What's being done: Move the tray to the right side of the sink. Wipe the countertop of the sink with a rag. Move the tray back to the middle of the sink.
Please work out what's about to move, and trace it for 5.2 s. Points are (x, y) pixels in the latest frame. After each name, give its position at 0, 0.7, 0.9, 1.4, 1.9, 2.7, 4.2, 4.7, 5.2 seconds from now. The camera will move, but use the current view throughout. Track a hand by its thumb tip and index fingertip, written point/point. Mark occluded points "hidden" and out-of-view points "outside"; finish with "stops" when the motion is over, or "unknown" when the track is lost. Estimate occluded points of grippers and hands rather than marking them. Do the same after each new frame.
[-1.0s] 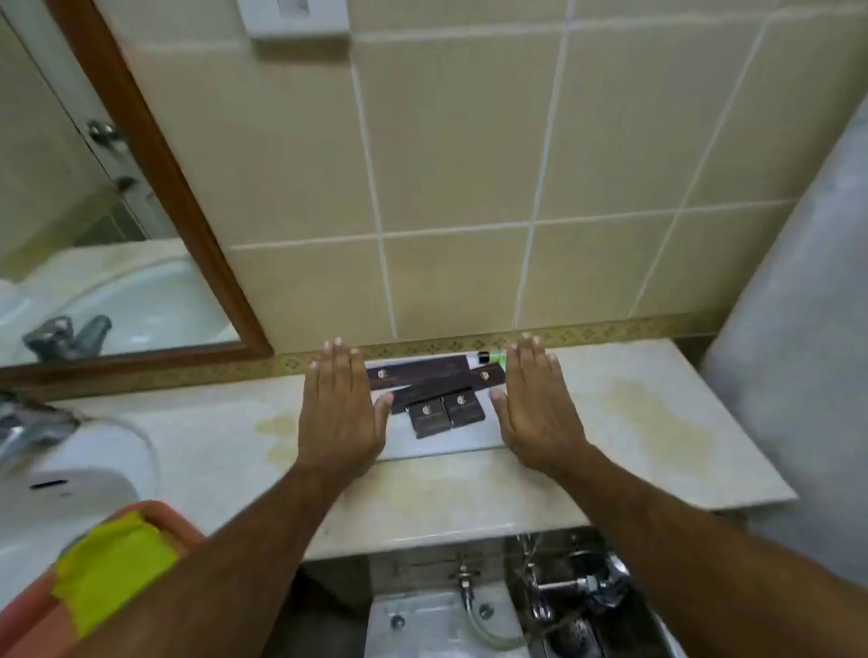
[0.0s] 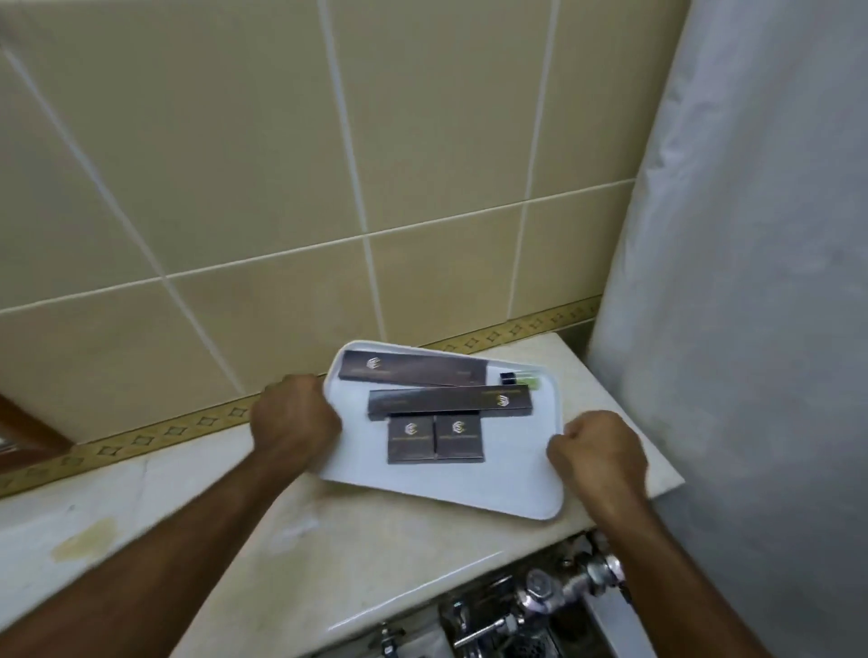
white tray with toiletries: (442, 427) (586, 434) (577, 405) (577, 405) (577, 405) (577, 405) (577, 405) (577, 405) (579, 429)
yellow rag: outside outside outside outside outside (102, 576) (79, 648) outside hidden
left hand: (313, 410)/(317, 406) (515, 341)/(513, 344) (524, 414)/(519, 419) outside outside outside outside (46, 624)/outside (486, 362)/(469, 370)
right hand: (563, 443)/(567, 446) (662, 494)/(659, 508) (683, 470)/(659, 491) outside outside (61, 572)/(78, 517) outside/(12, 594) outside (636, 503)/(629, 552)

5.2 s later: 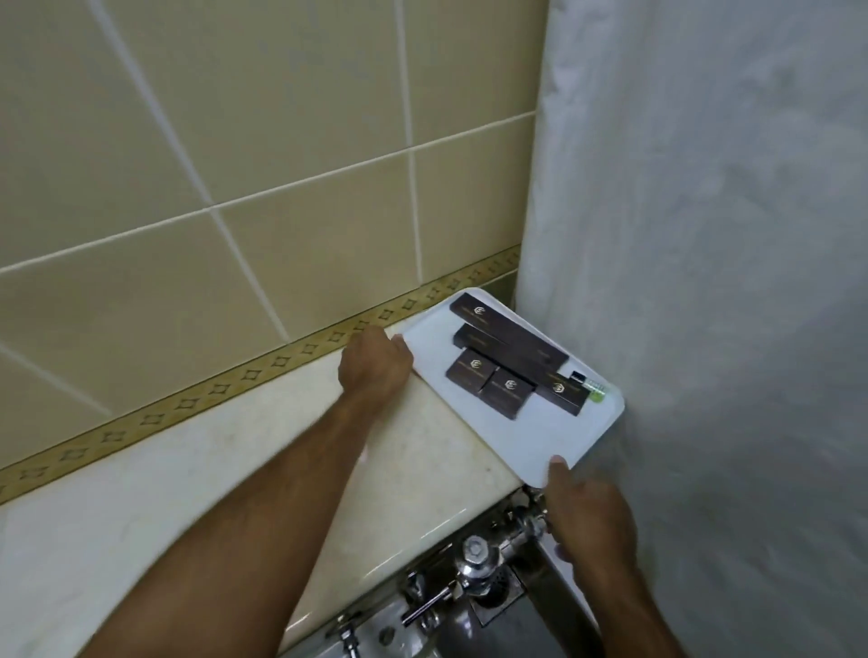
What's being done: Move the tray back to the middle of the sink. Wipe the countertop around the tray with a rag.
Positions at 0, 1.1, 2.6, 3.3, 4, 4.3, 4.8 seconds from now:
white tray with toiletries: (510, 384) (244, 453) (226, 477) stops
yellow rag: hidden outside (408, 416) (489, 347) (411, 500) (158, 649) outside
left hand: (398, 334)/(384, 344) (107, 590)/(108, 609) (374, 386)/(352, 364) (379, 423)/(357, 383) (152, 633)/(78, 614) outside outside
right hand: (558, 456)/(556, 503) (364, 407)/(390, 421) (426, 403)/(440, 381) (473, 345)/(467, 313) (397, 551)/(408, 493) outside/(166, 638) outside

